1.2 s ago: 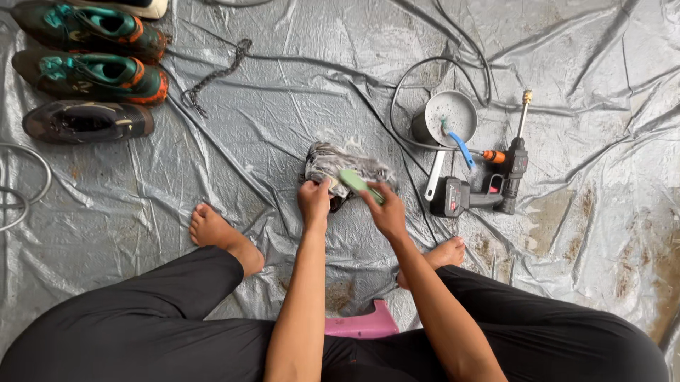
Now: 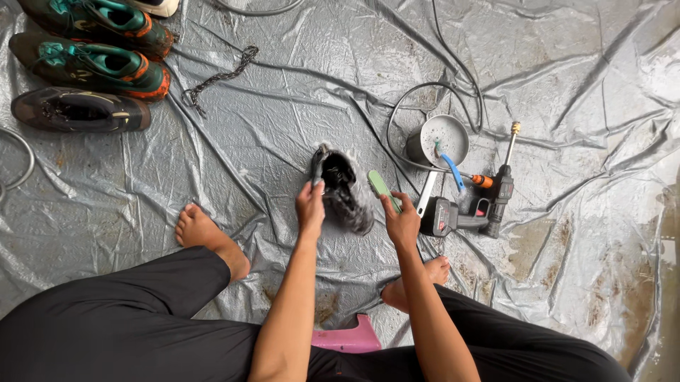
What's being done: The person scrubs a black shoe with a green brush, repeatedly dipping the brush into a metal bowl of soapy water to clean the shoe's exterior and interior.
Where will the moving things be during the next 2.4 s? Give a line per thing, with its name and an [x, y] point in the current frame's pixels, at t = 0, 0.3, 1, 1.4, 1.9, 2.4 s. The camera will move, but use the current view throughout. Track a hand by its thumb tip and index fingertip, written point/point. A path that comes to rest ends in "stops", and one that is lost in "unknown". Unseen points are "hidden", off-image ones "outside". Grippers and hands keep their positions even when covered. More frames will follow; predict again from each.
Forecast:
soapy black shoe: [342, 191] [345, 209] [342, 210] [345, 209] [346, 210] [350, 205]
green scrub brush: [382, 190] [366, 183] [356, 176] [347, 186] [348, 189] [375, 169]
left hand: [322, 185]/[323, 185] [309, 180]/[318, 190] [358, 199]/[327, 176] [351, 196]/[326, 183] [353, 200]/[327, 184] [354, 203]/[331, 187]
right hand: [381, 196]/[390, 195] [370, 194]/[375, 191] [352, 187]/[356, 175] [349, 194]/[355, 181] [349, 199]/[353, 186] [371, 177]/[379, 174]

